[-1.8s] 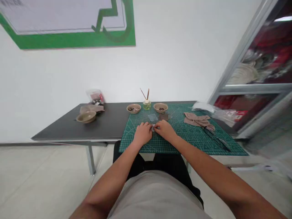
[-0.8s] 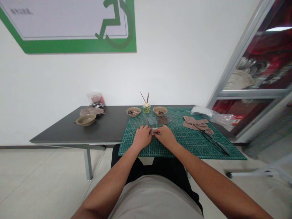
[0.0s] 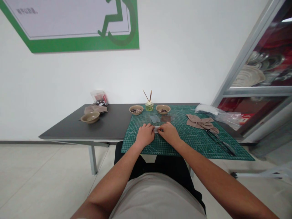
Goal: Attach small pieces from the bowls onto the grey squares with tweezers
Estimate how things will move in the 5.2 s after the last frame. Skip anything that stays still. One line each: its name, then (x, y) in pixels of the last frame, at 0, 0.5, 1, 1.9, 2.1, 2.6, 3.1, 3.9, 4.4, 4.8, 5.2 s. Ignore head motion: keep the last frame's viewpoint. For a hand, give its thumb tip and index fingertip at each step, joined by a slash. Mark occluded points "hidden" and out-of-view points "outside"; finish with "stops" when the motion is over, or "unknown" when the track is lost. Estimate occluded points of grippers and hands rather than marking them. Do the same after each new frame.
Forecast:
right hand: (158, 129)/(158, 132) (157, 130)/(158, 133) (156, 130)/(156, 132) (156, 128)/(156, 131) (158, 129)/(159, 132) (158, 129)/(159, 132) (158, 130)/(158, 132) (159, 130)/(159, 131) (157, 130)/(155, 127) (156, 131)/(156, 127) (158, 128)/(158, 125)

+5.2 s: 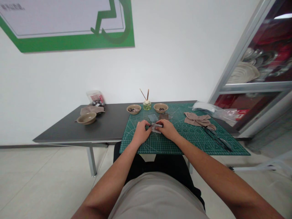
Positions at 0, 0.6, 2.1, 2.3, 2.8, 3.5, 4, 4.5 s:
small dark rolled piece: (149, 125) (147, 124) (146, 126) (148, 125) (147, 125) (146, 124) (137, 122) (137, 121)
left hand: (150, 127)/(150, 127) (149, 126)/(148, 126) (149, 127)/(148, 128) (149, 126)/(147, 126) (149, 127)/(149, 127) (149, 126)/(147, 127) (140, 121)/(137, 122) (138, 120)/(138, 119)
right hand: (156, 127)/(156, 124) (158, 124)/(156, 123) (152, 129)/(147, 123) (153, 127)/(150, 121) (152, 129)/(148, 123) (152, 129)/(148, 122) (146, 120)/(145, 120) (138, 121)/(137, 119)

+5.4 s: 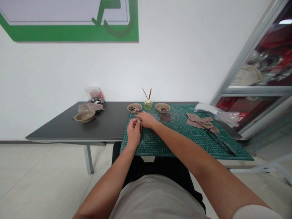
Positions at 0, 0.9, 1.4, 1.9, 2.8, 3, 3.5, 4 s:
small dark rolled piece: (138, 121) (144, 122) (143, 122) (141, 120) (149, 120) (149, 121) stops
wooden stick tool: (150, 94) (149, 94) (149, 94) (155, 84) (169, 116) (168, 118) stops
left hand: (140, 121)/(139, 121) (146, 123)/(144, 121) (146, 123)/(145, 121) (144, 123)/(143, 119) (152, 122)/(151, 118) (152, 123)/(150, 118) (153, 124)/(151, 119) (153, 125)/(152, 121)

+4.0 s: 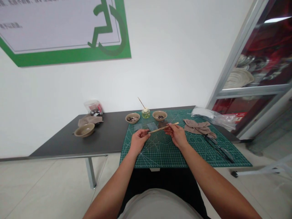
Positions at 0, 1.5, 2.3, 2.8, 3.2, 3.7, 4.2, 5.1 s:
wooden stick tool: (163, 128) (164, 128) (152, 97) (149, 101) (148, 100) (148, 100) (151, 98) (147, 101)
right hand: (169, 124)/(168, 125) (169, 124)/(169, 125) (153, 93)/(153, 94) (149, 98)/(149, 98) (147, 97)/(148, 97) (147, 98)/(147, 98) (151, 93)/(151, 93) (146, 102)/(146, 103)

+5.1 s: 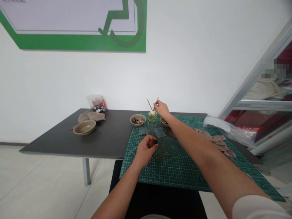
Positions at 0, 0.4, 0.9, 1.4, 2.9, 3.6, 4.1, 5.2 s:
small dark rolled piece: (155, 142) (154, 139) (154, 139) (155, 140) (154, 139) (148, 138) stops
left hand: (158, 145)/(156, 141) (157, 142)/(154, 138) (159, 144)/(154, 143) (158, 146)/(156, 141) (156, 142)/(156, 139) (151, 140)/(149, 134) stops
right hand: (154, 104)/(155, 105) (158, 109)/(161, 106) (155, 140)/(158, 137) (156, 143)/(157, 142) (166, 121)/(170, 119) (138, 119)/(137, 117) (136, 122)/(136, 121) (138, 118)/(138, 115)

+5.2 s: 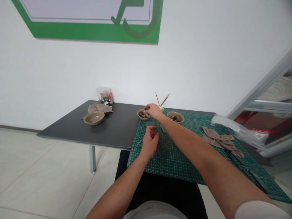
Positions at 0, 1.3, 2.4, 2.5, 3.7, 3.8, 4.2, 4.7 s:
small dark rolled piece: (155, 132) (165, 136) (161, 134) stops
brown square on clear film: (179, 129) (179, 129) (177, 128) (177, 128) (172, 130) stops
left hand: (158, 134)/(157, 129) (166, 139)/(166, 137) (163, 135)/(162, 132) stops
right hand: (145, 112)/(145, 110) (168, 139)/(167, 136) (174, 130)/(177, 125) (173, 131)/(177, 125) (174, 134)/(175, 125) (175, 134)/(175, 126) (179, 133)/(177, 128) (180, 133)/(180, 130)

